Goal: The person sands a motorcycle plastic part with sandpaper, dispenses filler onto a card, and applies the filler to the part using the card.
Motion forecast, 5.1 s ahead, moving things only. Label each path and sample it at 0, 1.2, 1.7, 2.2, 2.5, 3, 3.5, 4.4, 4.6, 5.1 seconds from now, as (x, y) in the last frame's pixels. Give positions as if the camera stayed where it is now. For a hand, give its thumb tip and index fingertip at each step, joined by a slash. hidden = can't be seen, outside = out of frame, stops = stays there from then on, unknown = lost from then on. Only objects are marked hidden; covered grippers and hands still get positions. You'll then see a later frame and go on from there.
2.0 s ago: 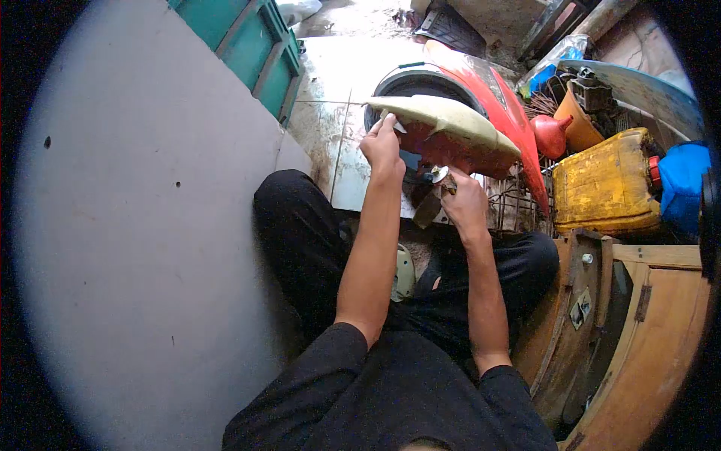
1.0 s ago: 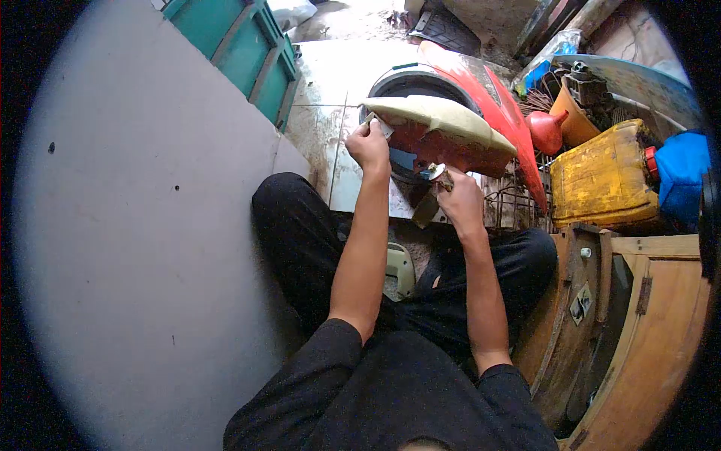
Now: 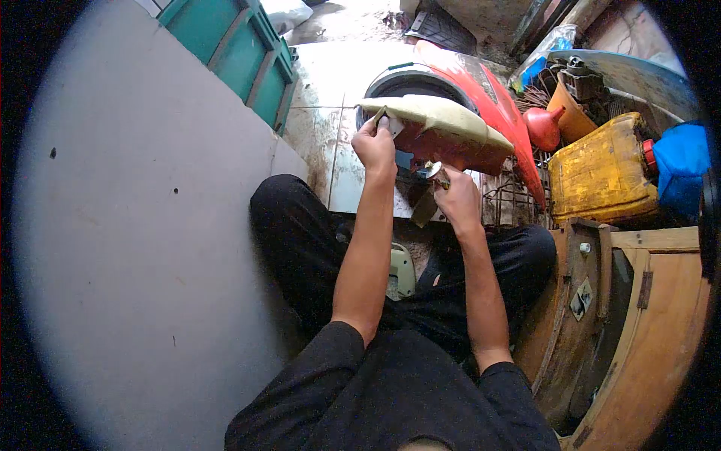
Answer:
small white spreader card: (390, 122) (390, 140) (413, 139) (352, 79) (344, 105) (357, 107) (366, 98) (376, 100) (384, 102) (385, 99)
tube of filler: (437, 173) (441, 171) (441, 171) (454, 154) (439, 133) (397, 148) (393, 122) (402, 139) stops
left hand: (384, 117)/(384, 113) (388, 143)/(386, 135) (414, 138)/(413, 130) (352, 82)/(351, 72) (339, 98)/(336, 92) (354, 101)/(355, 103) (363, 88)/(367, 96) (376, 87)/(378, 98) (381, 87)/(385, 99) (382, 85)/(388, 94)
right hand: (438, 181)/(439, 167) (440, 181)/(440, 172) (440, 184)/(439, 171) (436, 154)/(443, 164) (421, 133)/(432, 142) (392, 161)/(391, 157) (400, 123)/(387, 139) (404, 127)/(405, 146) (397, 149)/(397, 124) (395, 143)/(394, 124)

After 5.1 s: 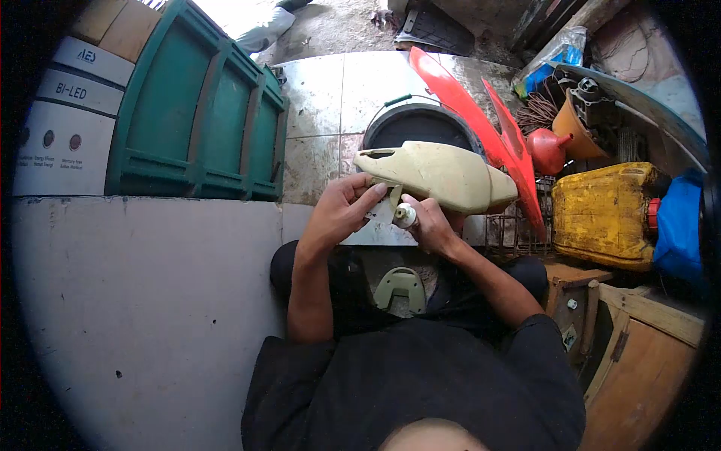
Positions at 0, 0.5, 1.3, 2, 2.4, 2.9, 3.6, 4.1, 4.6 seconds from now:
small white spreader card: (386, 201) (389, 203) (391, 204) (380, 154) (389, 159) (390, 169) (380, 170) (387, 161) (393, 171)
tube of filler: (406, 215) (406, 215) (408, 214) (398, 225) (395, 224) stops
left hand: (383, 187)/(389, 189) (383, 192)/(389, 194) (386, 195)/(390, 195) (374, 155)/(376, 149) (387, 161)/(391, 156) (389, 172)/(390, 167) (368, 173)/(373, 168) (384, 163)/(384, 162) (390, 168)/(389, 168)
right hand: (399, 218)/(397, 201) (400, 211)/(400, 211) (402, 212)/(402, 204) (404, 208)/(400, 226) (399, 212)/(397, 224) (399, 209)/(398, 226) (398, 214)/(398, 221) (398, 210)/(399, 226) (398, 209)/(401, 232)

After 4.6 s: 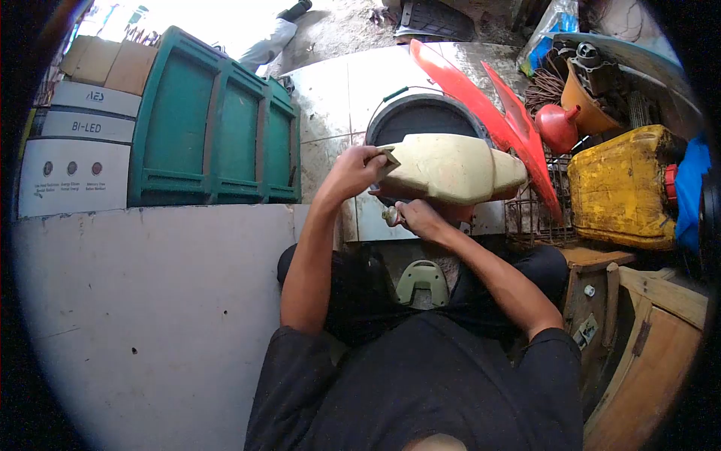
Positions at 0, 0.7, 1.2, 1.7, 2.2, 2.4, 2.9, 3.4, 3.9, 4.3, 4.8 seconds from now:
small white spreader card: (388, 163) (362, 171) (385, 203) (385, 201) (388, 204) (388, 202) (391, 195) (363, 188) (403, 207) stops
tube of filler: (393, 215) (387, 217) (415, 209) (421, 207) (419, 209) (419, 209) (422, 202) (457, 168) (456, 173) (468, 182) (476, 180)
left hand: (383, 160)/(384, 161) (358, 164)/(360, 162) (377, 192)/(388, 184) (377, 196)/(386, 188) (381, 197)/(388, 190) (381, 194)/(390, 188) (385, 189)/(395, 182) (357, 186)/(363, 177) (400, 206)/(404, 206) (401, 209)/(407, 207) (401, 198)/(404, 199)
right hand: (397, 200)/(404, 223) (393, 208)/(399, 217) (425, 190)/(420, 207) (425, 191)/(418, 202) (426, 190)/(414, 203) (429, 190)/(420, 205) (443, 186)/(442, 208) (475, 157)/(471, 182) (471, 160)/(472, 182) (475, 175)/(474, 189) (484, 180)/(482, 181)

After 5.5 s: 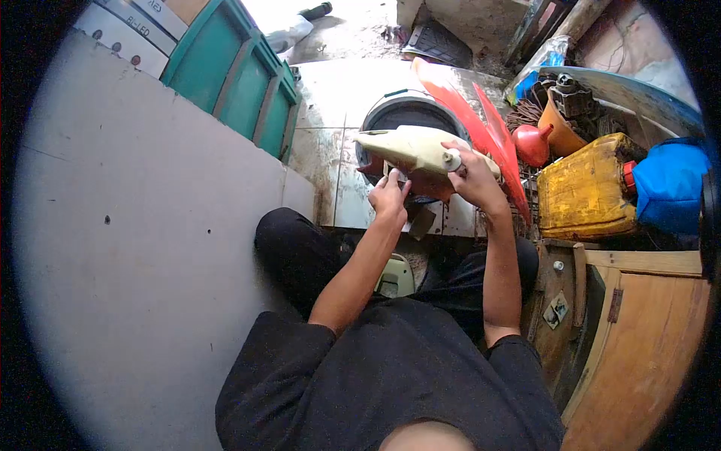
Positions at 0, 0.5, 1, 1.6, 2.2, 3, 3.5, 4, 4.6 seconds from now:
small white spreader card: (394, 174) (399, 166) (393, 172) (391, 183) (393, 181) (394, 179) (388, 179) (393, 173) (378, 176)
left hand: (394, 170)/(393, 171) (406, 166)/(409, 165) (393, 176)/(395, 174) (392, 182)/(395, 179) (397, 180)/(396, 175) (398, 176)/(400, 170) (388, 179)/(388, 176) (398, 171)/(399, 167) (378, 178)/(378, 174)
right hand: (452, 165)/(445, 145) (450, 177)/(447, 154) (452, 177)/(450, 159) (445, 183)/(443, 166) stops

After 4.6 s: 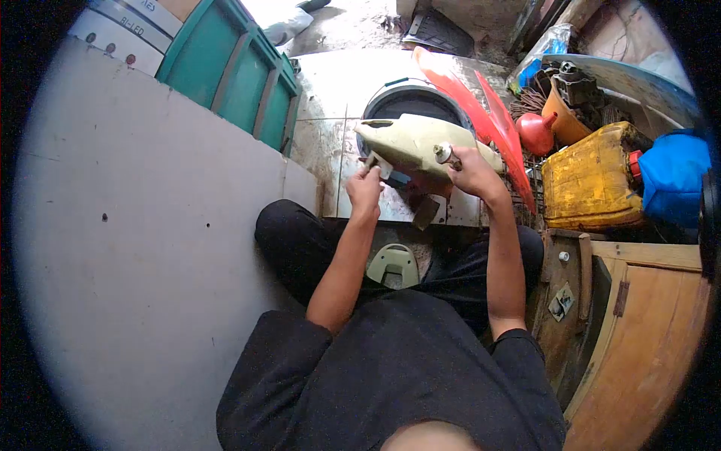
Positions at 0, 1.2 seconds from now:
small white spreader card: (380, 166) (395, 160)
left hand: (379, 167)/(380, 163) (391, 160)/(392, 154)

